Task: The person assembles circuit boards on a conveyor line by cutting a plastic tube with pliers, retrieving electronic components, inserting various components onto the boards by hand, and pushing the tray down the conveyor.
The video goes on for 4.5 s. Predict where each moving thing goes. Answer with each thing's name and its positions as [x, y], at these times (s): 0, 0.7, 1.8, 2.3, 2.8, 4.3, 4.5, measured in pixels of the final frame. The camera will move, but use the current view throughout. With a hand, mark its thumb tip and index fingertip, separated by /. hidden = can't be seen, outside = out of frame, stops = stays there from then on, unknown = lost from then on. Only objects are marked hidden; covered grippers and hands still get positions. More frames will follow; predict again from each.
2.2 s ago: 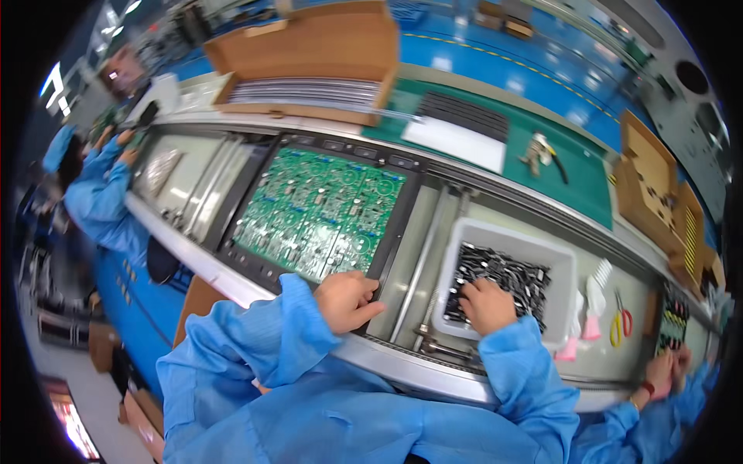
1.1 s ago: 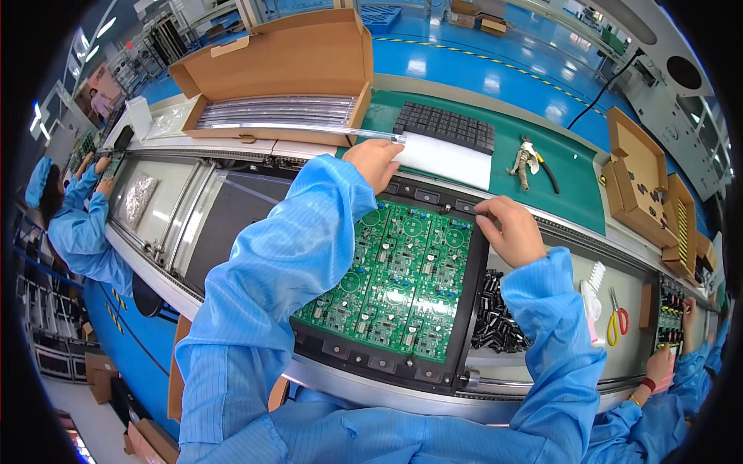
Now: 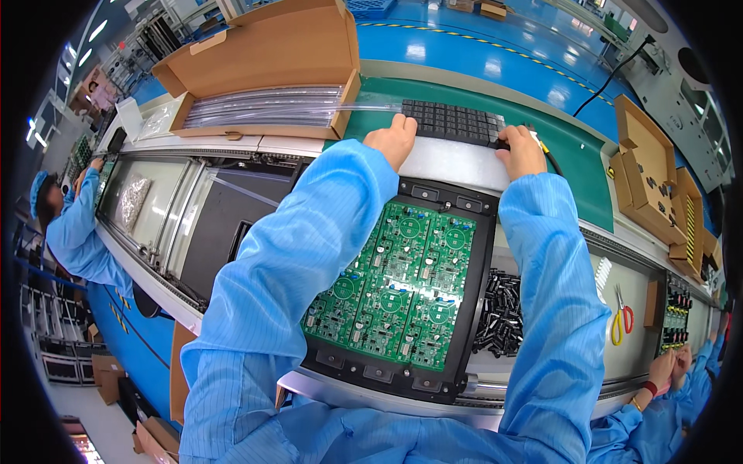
small black cube component: [502, 144] [450, 217] stops
small black cube component: [406, 121] [386, 199] hidden hidden hidden hidden hidden
left hand: [397, 140]/[399, 129] [377, 206]/[384, 197] [401, 211]/[406, 200] [400, 211]/[406, 200] unknown
right hand: [501, 145]/[501, 133] [457, 223]/[457, 212] [486, 272]/[482, 261] [491, 281]/[487, 270] [489, 280]/[486, 272] [500, 292]/[500, 282] [498, 294]/[498, 284]

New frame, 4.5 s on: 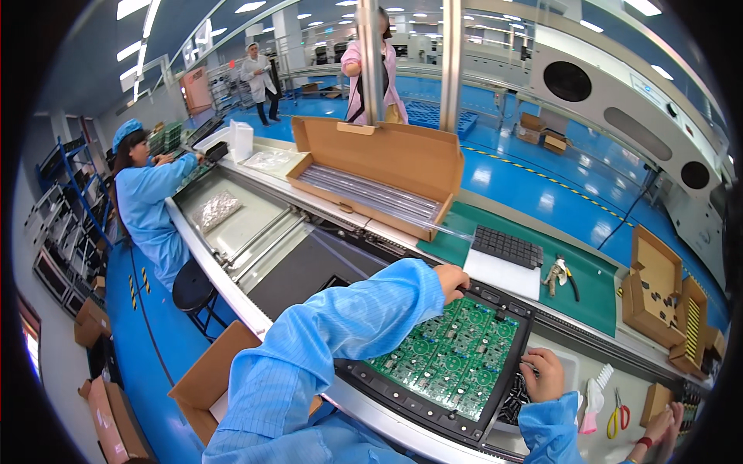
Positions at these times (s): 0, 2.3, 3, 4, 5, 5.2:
left hand: [455, 295]/[463, 287] [447, 291]/[455, 286] [461, 299]/[468, 293] [464, 261]/[472, 252] [448, 236]/[449, 235] [463, 241]/[466, 238]
right hand: [524, 369]/[525, 361] [520, 371]/[521, 364] [520, 372]/[522, 365] [535, 316]/[536, 306] [518, 257]/[518, 253] [525, 262]/[523, 259]

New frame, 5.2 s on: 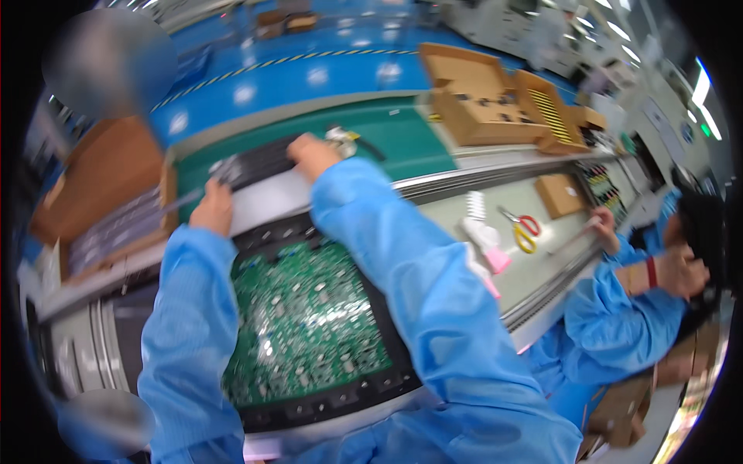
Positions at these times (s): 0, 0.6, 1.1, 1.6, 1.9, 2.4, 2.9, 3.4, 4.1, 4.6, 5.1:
small black cube component: hidden [250, 186] [230, 269] stops
small black cube component: hidden [173, 278] [181, 286] [197, 283] stops
small black cube component: hidden hidden hidden hidden hidden [289, 161] [273, 198] [340, 307] [335, 314] stops
small black cube component: hidden hidden hidden hidden hidden hidden hidden [262, 318] [287, 322] [291, 328] [291, 328]
left hand: [220, 198]/[221, 193] [176, 286]/[175, 270] [187, 291]/[187, 275] [199, 287]/[200, 272] [201, 287]/[202, 273] [223, 206]/[224, 197] [213, 196]/[212, 189] [261, 322]/[260, 312] [289, 326]/[284, 320] [227, 202]/[226, 187] [223, 194]/[220, 182]
right hand: [302, 162]/[298, 160] [268, 192]/[258, 178] [248, 267]/[239, 258] [254, 261]/[246, 250] [272, 239]/[264, 230] [295, 166]/[287, 157] [285, 201]/[276, 189] [353, 308]/[339, 299] [338, 291]/[327, 281] [275, 172]/[267, 163] [265, 175]/[263, 165]

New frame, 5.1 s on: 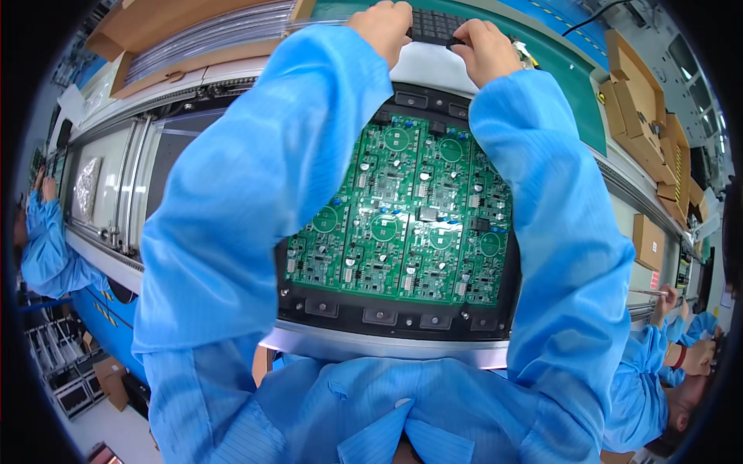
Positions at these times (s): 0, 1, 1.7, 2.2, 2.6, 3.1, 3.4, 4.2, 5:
clear plastic component tube: [238, 37] [238, 37] [238, 37] [207, 50] [203, 93] [246, 236] [235, 260] [204, 238] [210, 265]
small black cube component: [456, 42] [372, 206] stops
tiny black chip: hidden hidden hidden hidden hidden hidden [452, 279] [504, 166] [487, 161]
left hand: [398, 36]/[400, 23] [297, 204]/[302, 187] [325, 73]/[330, 80] [321, 36]/[339, 47] [402, 229]/[417, 213] [455, 288]/[462, 263] [438, 283]/[445, 265] [374, 253]/[391, 237] [378, 272]/[391, 249]
right hand: [457, 45]/[459, 34] [395, 212]/[388, 194] [507, 240]/[504, 223] unknown

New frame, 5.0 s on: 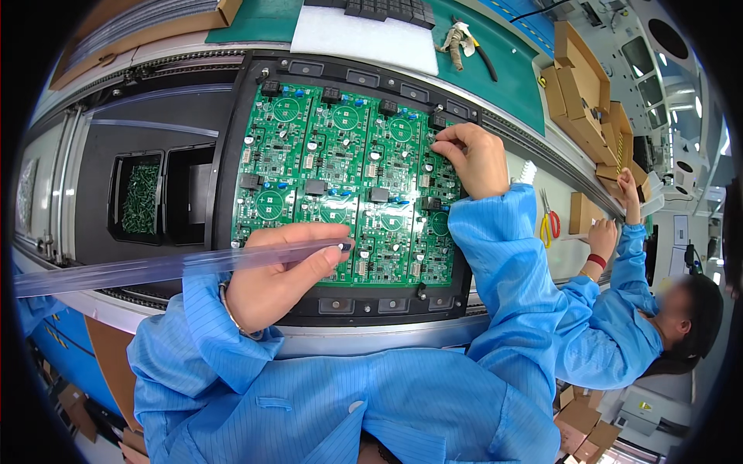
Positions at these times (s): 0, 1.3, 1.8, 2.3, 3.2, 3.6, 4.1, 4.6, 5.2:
clear plastic component tube: [151, 269] [155, 261] [157, 257] [155, 258] [153, 251] [153, 251] [152, 251] [133, 227] [82, 199]
left hand: [334, 257]/[345, 232] [329, 258]/[340, 233] [326, 257]/[337, 232] [324, 256]/[335, 232] [317, 244]/[328, 223] unknown
right hand: [442, 148]/[444, 141] [443, 149]/[443, 142] [444, 147]/[443, 142] [448, 144]/[444, 139] [445, 149]/[442, 141] [445, 142]/[446, 141] [447, 152]/[441, 139] [374, 223]/[363, 194] [342, 226]/[327, 208]

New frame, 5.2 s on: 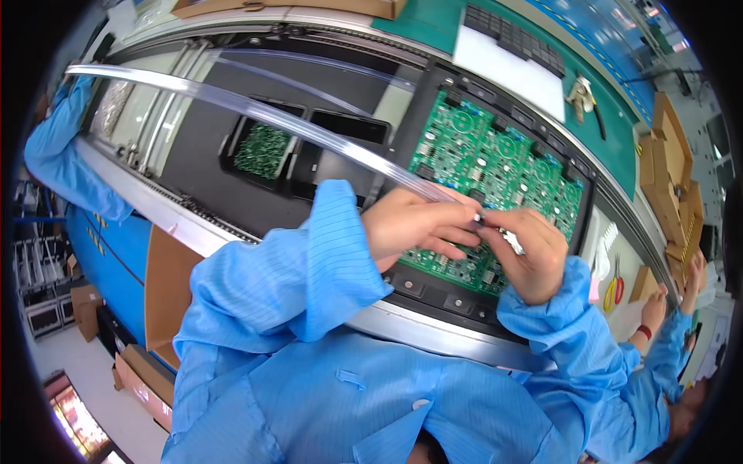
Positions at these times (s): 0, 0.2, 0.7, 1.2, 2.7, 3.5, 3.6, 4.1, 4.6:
clear plastic component tube: [267, 114] [287, 97] [289, 79] [287, 66] [302, 68] stops
tiny black chip: [479, 220] [473, 214] [540, 178] [544, 179] [529, 167] [528, 167] [527, 167] [530, 168] hidden
left hand: [469, 213]/[477, 210] [473, 212]/[476, 206] [388, 102]/[412, 114] [370, 71]/[385, 82] [386, 181]/[389, 135] unknown
right hand: [487, 235]/[486, 216] [477, 226]/[479, 208] [542, 186]/[546, 175] [552, 187]/[554, 180] [537, 173]/[537, 165] [535, 171]/[537, 166] [536, 172]/[538, 166] [540, 180]/[534, 163] [560, 199]/[553, 169]

